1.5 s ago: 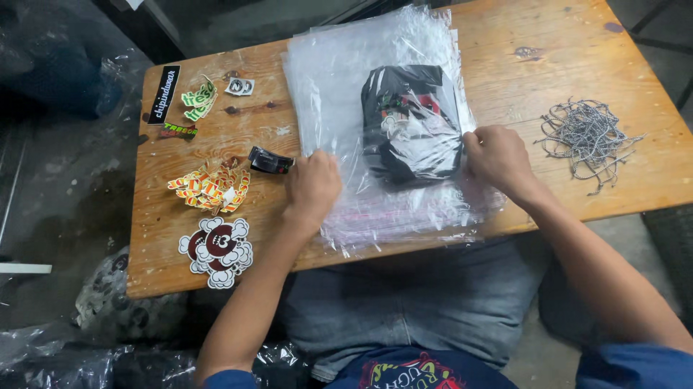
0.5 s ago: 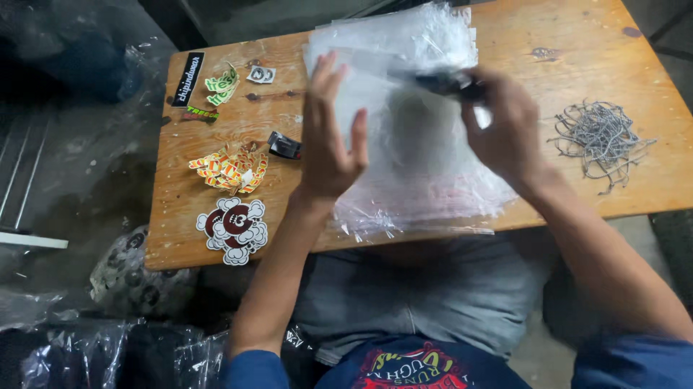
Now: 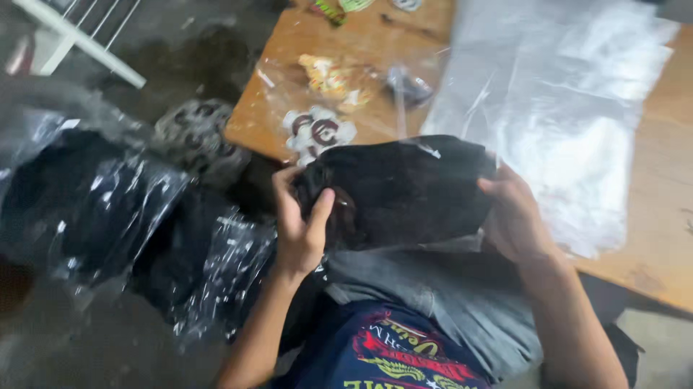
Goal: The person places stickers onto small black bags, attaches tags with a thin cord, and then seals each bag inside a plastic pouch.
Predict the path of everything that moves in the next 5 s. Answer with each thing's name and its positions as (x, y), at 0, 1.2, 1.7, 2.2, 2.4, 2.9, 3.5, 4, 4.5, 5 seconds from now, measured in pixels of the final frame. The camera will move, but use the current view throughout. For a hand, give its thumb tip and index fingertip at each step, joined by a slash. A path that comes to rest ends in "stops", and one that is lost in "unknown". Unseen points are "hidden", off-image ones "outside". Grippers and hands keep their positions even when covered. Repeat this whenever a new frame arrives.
black bag with colorful print in clear plastic pouch: (395, 194) (246, 294) (238, 260) stops
black bag with white Shanks print: hidden hidden hidden outside outside (629, 368) outside (562, 121) (544, 128) (544, 128)
left hand: (329, 191)/(308, 170) (229, 307)/(208, 319) (252, 326)/(238, 351) (472, 305)/(469, 309) (587, 358)/(577, 356) (624, 367)/(615, 364) (647, 307)/(669, 292) (519, 112)/(507, 63) (645, 190)/(664, 170) (685, 211)/outside
right hand: (470, 183)/(465, 148) (255, 265)/(248, 240) (287, 266)/(279, 228) (569, 344)/(577, 339) outside outside outside (611, 150)/(632, 138) outside outside

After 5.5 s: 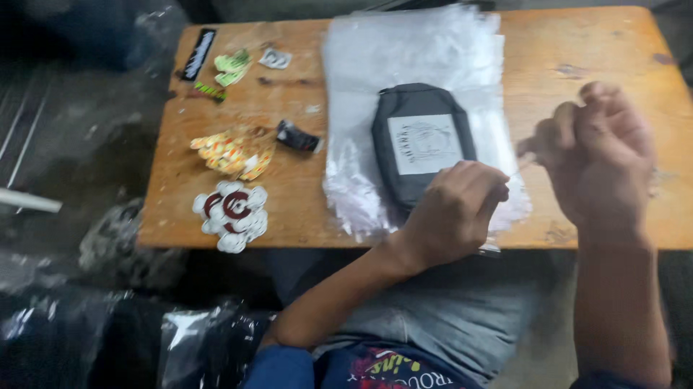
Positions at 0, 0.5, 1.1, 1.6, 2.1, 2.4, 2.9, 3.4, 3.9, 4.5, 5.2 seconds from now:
maroon skull-and-crossbones tag: (237, 205) (237, 205) (240, 203) (362, 149) (442, 132) (448, 147) (447, 159) (436, 191) (438, 203) (445, 197) (446, 173)
thin gray cord: (516, 171) hidden hidden (390, 129) (463, 163) (473, 149) (463, 155) (464, 186) (457, 197) (477, 175) (466, 166)
left hand: (499, 192)/(501, 192) (231, 243)/(236, 233) (186, 244)/(189, 235) (368, 143)/(360, 155) (450, 118)/(446, 134) (463, 131)/(466, 137) (461, 152)/(470, 142) (444, 190)/(456, 181) (437, 199)/(454, 195) (444, 197)/(457, 195) (451, 175)/(467, 169)
right hand: (594, 100)/(581, 102) (270, 214)/(256, 189) (245, 206)/(251, 186) (397, 128)/(395, 126) (474, 143)/(475, 137) (472, 148)/(475, 149) (466, 156)/(466, 155) (469, 185)/(456, 178) (470, 190)/(459, 182) (508, 160)/(509, 158) (483, 154)/(483, 148)

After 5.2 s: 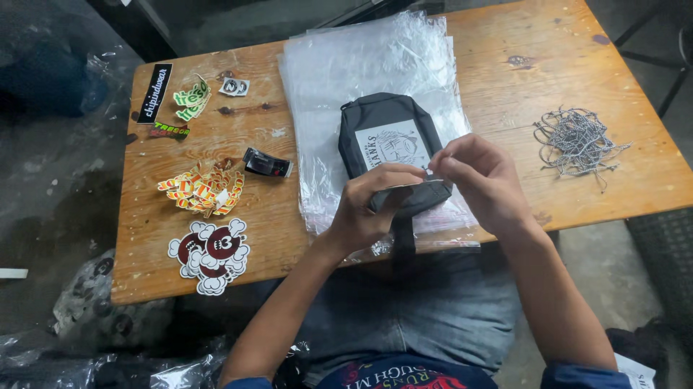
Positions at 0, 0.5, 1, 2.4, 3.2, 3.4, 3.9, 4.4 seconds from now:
maroon skull-and-crossbones tag: (409, 185) (404, 177) (408, 176) (433, 180) (435, 175) (434, 179) (422, 184) (418, 194)
thin gray cord: (429, 173) (426, 178) (440, 180) (418, 218) (419, 205) (417, 205) (409, 210) (406, 198)
left hand: (413, 187)/(427, 180) (406, 179)/(417, 175) (410, 178)/(420, 174) (408, 229)/(389, 229) (408, 218)/(403, 210) (403, 220)/(401, 210) (400, 220)/(405, 218) (392, 198)/(396, 200)
right hand: (443, 159)/(443, 153) (425, 191)/(433, 181) (458, 187)/(450, 190) (426, 233)/(434, 227) (426, 222)/(436, 217) (425, 225)/(434, 224) (416, 226)/(423, 228) (416, 191)/(425, 187)

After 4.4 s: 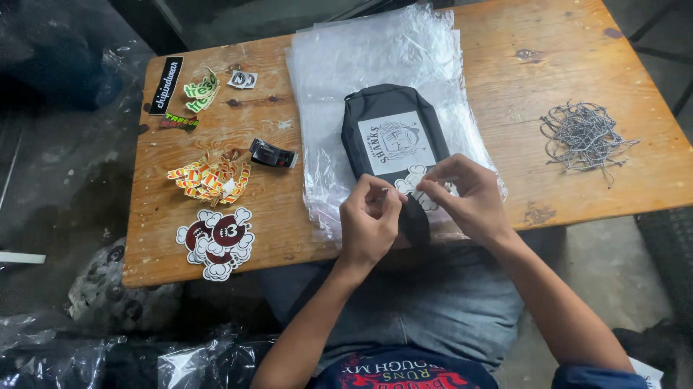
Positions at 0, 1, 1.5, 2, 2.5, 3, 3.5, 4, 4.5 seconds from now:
left hand: (394, 190)/(398, 192) (408, 177)/(410, 178) (407, 181)/(410, 178) (404, 182)/(412, 177) (404, 188)/(404, 193) (410, 197)/(415, 194) (408, 191)/(412, 190) (407, 195)/(410, 195) (403, 193)/(409, 198)
right hand: (418, 184)/(427, 181) (413, 182)/(410, 172) (416, 191)/(413, 189) (406, 191)/(406, 188) (413, 199)/(412, 193) (416, 185)/(417, 195) (412, 193)/(410, 188) (409, 202)/(412, 205) (409, 197)/(409, 194)

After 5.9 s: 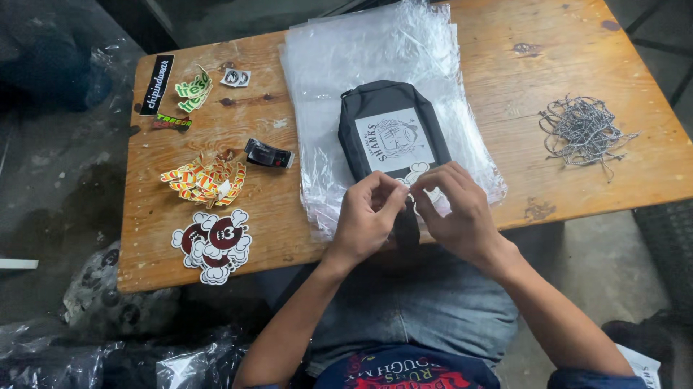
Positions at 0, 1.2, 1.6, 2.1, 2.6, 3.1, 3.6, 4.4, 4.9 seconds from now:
black bag with white Shanks print: (393, 140) (393, 140) (390, 143) (417, 125) (484, 201) (489, 217) (487, 256) (422, 124) (401, 104)
maroon skull-and-crossbones tag: (423, 184) (433, 174) (411, 158) (436, 158) (505, 211) (504, 223) (518, 257) (440, 131) (405, 118)
thin gray cord: (408, 189) (403, 192) (400, 187) (434, 202) (515, 262) (517, 269) (555, 312) hidden hidden
clear plastic pouch: hidden hidden hidden hidden (377, 126) (379, 124) (387, 124) stops
left hand: (406, 187)/(408, 194) (377, 181)/(377, 181) (367, 166)/(346, 157) (426, 138)/(409, 142) (396, 163)/(383, 184) (372, 172)/(368, 169) (381, 134)/(379, 143) (387, 123)/(392, 132) (404, 145)/(403, 151)
right hand: (414, 191)/(412, 191) (438, 163)/(418, 159) (423, 146)/(455, 147) (471, 127)/(486, 123) (523, 225)/(521, 204) (529, 238)/(527, 214) (553, 266)/(540, 244) (450, 150)/(454, 143) (422, 137)/(427, 113)

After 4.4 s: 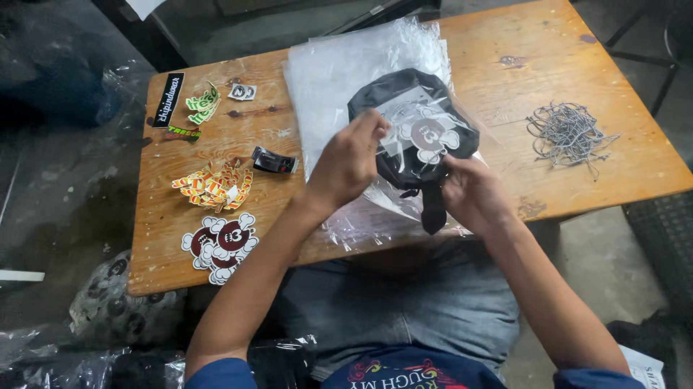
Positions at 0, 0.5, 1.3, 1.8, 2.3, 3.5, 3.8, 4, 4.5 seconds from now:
black bag with white Shanks print: (413, 128) (393, 111) (404, 113) (410, 98) (410, 93) (403, 106) stops
maroon skull-and-crossbones tag: (429, 134) (398, 124) (406, 126) (407, 106) (416, 107) (405, 123) stops
left hand: (380, 126)/(385, 135) (396, 146)/(396, 152) (378, 182)/(372, 160) (375, 186)/(360, 162) (337, 191)/(332, 170) (392, 139)/(382, 110) (390, 145)/(379, 116) (380, 143)/(368, 116) (234, 186)/(247, 177)
right hand: (439, 150)/(442, 144) (414, 141)/(418, 120) (424, 143)/(430, 131) (421, 130)/(423, 131) (423, 123)/(414, 127) (402, 139)/(407, 107) (399, 142)/(405, 115) (396, 145)/(403, 117) (287, 172)/(281, 170)

